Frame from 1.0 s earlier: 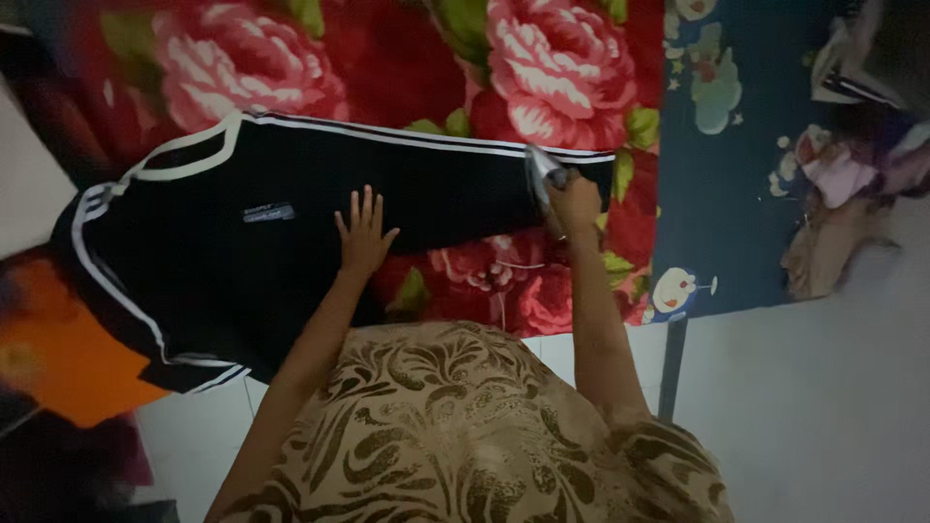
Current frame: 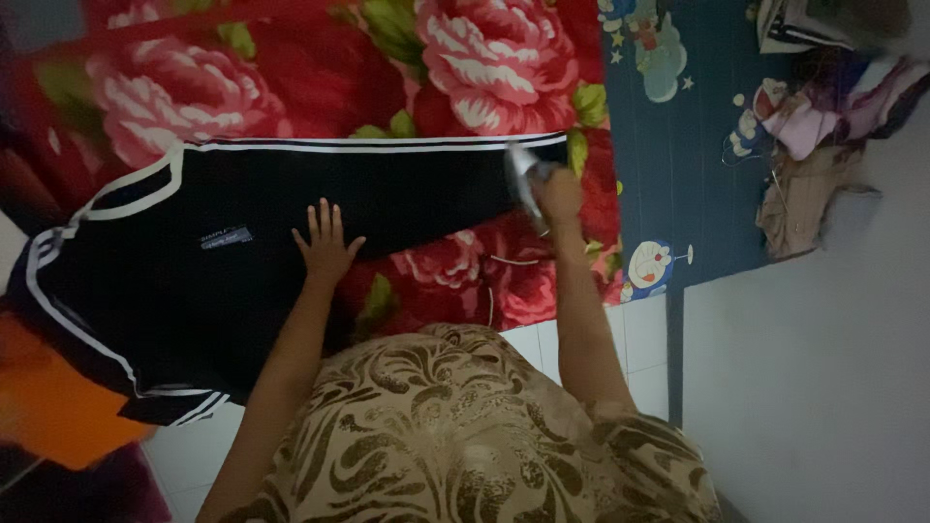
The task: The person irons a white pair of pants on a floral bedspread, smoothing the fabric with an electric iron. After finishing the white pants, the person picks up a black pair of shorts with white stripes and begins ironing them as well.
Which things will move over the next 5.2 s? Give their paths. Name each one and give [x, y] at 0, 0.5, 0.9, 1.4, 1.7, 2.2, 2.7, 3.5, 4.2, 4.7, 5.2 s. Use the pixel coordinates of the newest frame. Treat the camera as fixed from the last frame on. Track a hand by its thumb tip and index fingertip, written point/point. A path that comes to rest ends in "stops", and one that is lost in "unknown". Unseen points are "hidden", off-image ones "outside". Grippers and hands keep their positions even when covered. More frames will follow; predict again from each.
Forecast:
electric iron: [530, 186] [484, 169] [324, 201] [335, 227] [456, 220] [482, 257] [376, 236] stops
black long-sleeve shirt with white stripes: [247, 254] [247, 254] [247, 254] [247, 254] [247, 254] [247, 254] [245, 225] [273, 210] [295, 205] [287, 219] [195, 222]
left hand: [365, 242]/[336, 206] [347, 270]/[326, 241] [343, 282]/[326, 262] [340, 284]/[328, 258] [338, 284]/[326, 258] [225, 281]/[187, 274] [163, 292]/[120, 296] [331, 296]/[333, 257] [370, 238]/[357, 215] [294, 217]/[280, 191] [3, 287]/[5, 253]
right hand: [528, 173]/[542, 171] [509, 167]/[527, 161] [391, 206]/[398, 197] [417, 207]/[421, 202] [531, 175]/[539, 178] [566, 203]/[605, 196] [425, 262]/[422, 228] [305, 247]/[316, 203] [267, 395]/[231, 394] [278, 378]/[262, 365] [497, 262]/[490, 240]

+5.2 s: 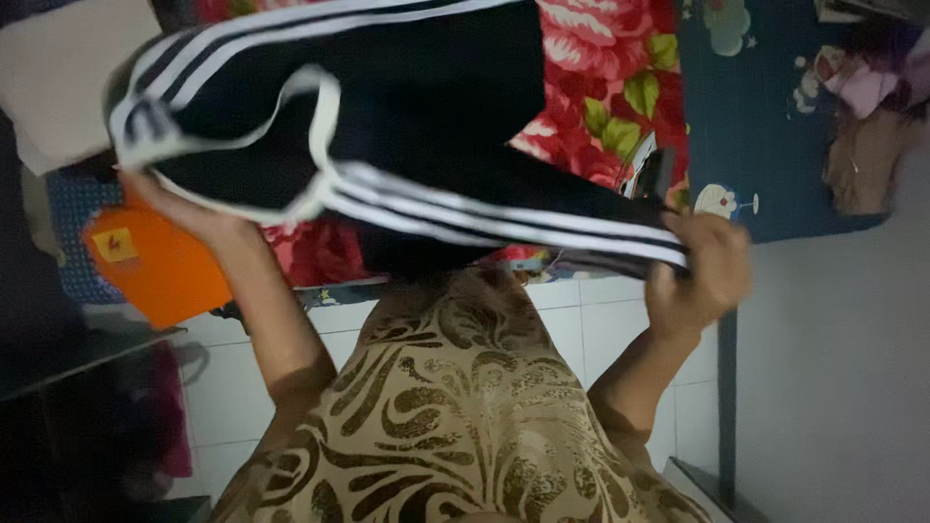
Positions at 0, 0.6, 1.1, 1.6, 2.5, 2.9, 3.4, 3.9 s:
electric iron: [650, 171] [650, 171] [650, 171] [650, 171] [650, 171] [650, 171] [650, 171] [671, 231]
black long-sleeve shirt with white stripes: [400, 138] [400, 237] [379, 9] [363, 48] [370, 73] [362, 94] [352, 105] [349, 113]
left hand: [151, 167]/[153, 134] [86, 266]/[115, 206] [71, 17]/[85, 0] [167, 118]/[167, 108] [328, 163]/[318, 163] [372, 185]/[333, 155] [343, 209]/[315, 179] [335, 202]/[329, 199]
right hand: [665, 241]/[673, 217] [825, 261]/[835, 276] outside [685, 111]/[695, 103] [716, 105]/[748, 90] [675, 151]/[700, 125] [713, 157]/[734, 148] [650, 208]/[661, 208]

